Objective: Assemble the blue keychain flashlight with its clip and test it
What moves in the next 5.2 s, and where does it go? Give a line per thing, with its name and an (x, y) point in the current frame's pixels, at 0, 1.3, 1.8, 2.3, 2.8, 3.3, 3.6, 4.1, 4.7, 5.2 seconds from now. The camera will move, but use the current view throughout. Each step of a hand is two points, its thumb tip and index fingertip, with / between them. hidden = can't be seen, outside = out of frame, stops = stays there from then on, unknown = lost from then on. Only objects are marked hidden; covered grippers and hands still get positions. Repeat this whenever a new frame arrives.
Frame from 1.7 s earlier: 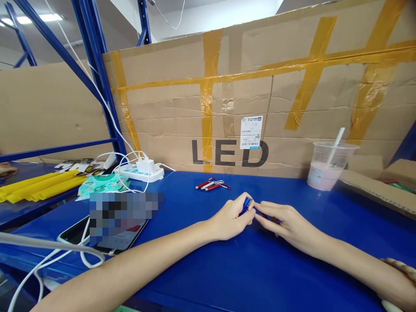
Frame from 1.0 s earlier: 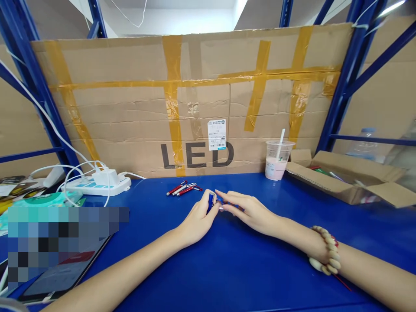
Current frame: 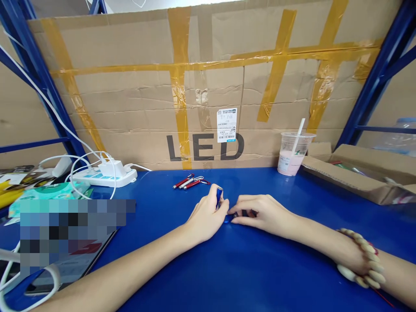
blue keychain flashlight: (219, 195) (226, 205) (231, 200) (236, 209) (235, 205) (235, 205) (231, 200) (230, 198) (234, 209) (235, 208)
blue carabiner clip: (229, 218) (249, 208) (243, 205) (245, 220) (241, 215) (246, 216) (243, 204) (233, 190) (240, 203) (247, 215)
left hand: (227, 200)/(225, 200) (235, 208)/(229, 213) (236, 202)/(236, 209) (239, 211)/(242, 214) (235, 208)/(239, 213) (235, 208)/(243, 204) (234, 202)/(239, 202) (235, 200)/(237, 206) (239, 212)/(243, 215) (237, 209)/(239, 213)
right hand: (234, 221)/(230, 218) (239, 197)/(243, 194) (240, 195)/(237, 196) (242, 209)/(245, 211) (240, 203)/(252, 219) (238, 200)/(249, 219) (242, 188)/(246, 211) (239, 200)/(231, 195) (241, 207)/(244, 207) (242, 206)/(242, 204)

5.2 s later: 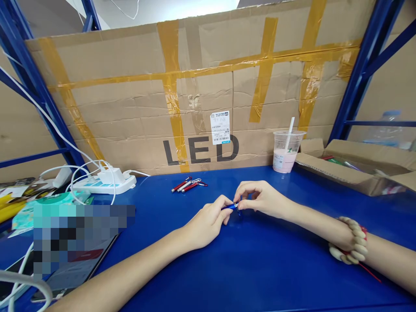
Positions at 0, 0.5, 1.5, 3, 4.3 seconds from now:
blue carabiner clip: (240, 213) (246, 221) (238, 215) (237, 216) (248, 205)
left hand: (230, 208)/(233, 213) (233, 215)/(235, 216) (229, 208)/(235, 205) (229, 210)/(230, 215) (227, 204)/(230, 192)
right hand: (235, 206)/(236, 203) (239, 215)/(245, 220) (231, 201)/(240, 218) (232, 204)/(244, 224) (230, 204)/(222, 205)

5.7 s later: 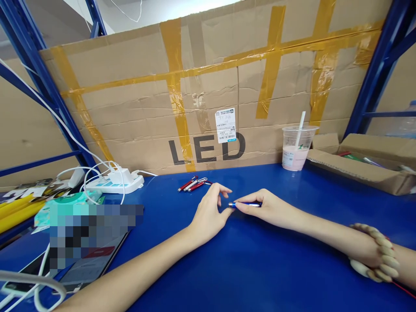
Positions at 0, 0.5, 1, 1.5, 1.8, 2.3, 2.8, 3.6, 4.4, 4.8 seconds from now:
left hand: (230, 207)/(231, 196) (223, 192)/(228, 193) (221, 188)/(229, 195) (221, 188)/(230, 196) (222, 189)/(230, 195) (224, 190)/(230, 197) (226, 191)/(231, 198) (227, 192)/(232, 199) stops
right hand: (237, 205)/(235, 215) (236, 209)/(231, 209) (237, 207)/(229, 206) (237, 206)/(230, 207) (236, 204)/(231, 205) (235, 212)/(231, 212) (234, 216)/(231, 216) (235, 214)/(230, 216) stops

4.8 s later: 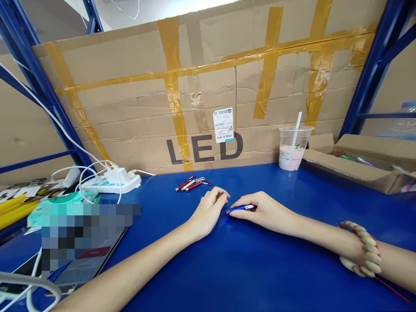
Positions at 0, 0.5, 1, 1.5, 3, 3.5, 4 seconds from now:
blue keychain flashlight: (240, 208) (240, 206) (240, 203) (245, 192) (239, 195) (242, 194) (242, 199)
left hand: (225, 194)/(230, 199) (227, 195)/(231, 200) (221, 189)/(229, 198) (221, 189)/(227, 198) (219, 196)/(222, 195) stops
right hand: (231, 212)/(227, 212) (233, 209)/(225, 205) (234, 201)/(231, 207) (249, 192)/(243, 191) (241, 193)/(235, 196) (238, 193)/(235, 198) (237, 200)/(235, 206)

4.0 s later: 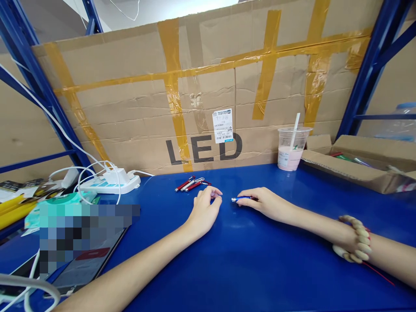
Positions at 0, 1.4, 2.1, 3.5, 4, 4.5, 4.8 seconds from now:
blue keychain flashlight: (242, 198) (242, 201) (243, 192) (258, 183) stops
left hand: (218, 196)/(223, 196) (219, 198)/(225, 198) (220, 199)/(225, 198) (227, 207)/(228, 204) (210, 196)/(202, 188) stops
right hand: (236, 200)/(234, 206) (234, 204)/(234, 207) (244, 194)/(238, 192) (240, 209)/(227, 206) (240, 209)/(227, 205) (239, 207)/(227, 204) (249, 194)/(243, 186)

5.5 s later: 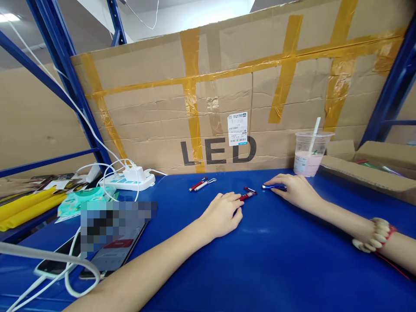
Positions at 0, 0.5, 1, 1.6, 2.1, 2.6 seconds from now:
red keychain flashlight with clip: (245, 197) (267, 214) (264, 210) (261, 205) (261, 209) (264, 210)
left hand: (242, 208)/(246, 204) (254, 222)/(261, 223) (251, 217)/(258, 214) (246, 207)/(251, 203) (247, 207)/(250, 209) (249, 206)/(245, 214)
right hand: (271, 187)/(265, 187) (272, 186)/(263, 185) (252, 206)/(243, 204) (252, 209)/(247, 209) (252, 213)/(248, 217) (252, 212)/(248, 219)

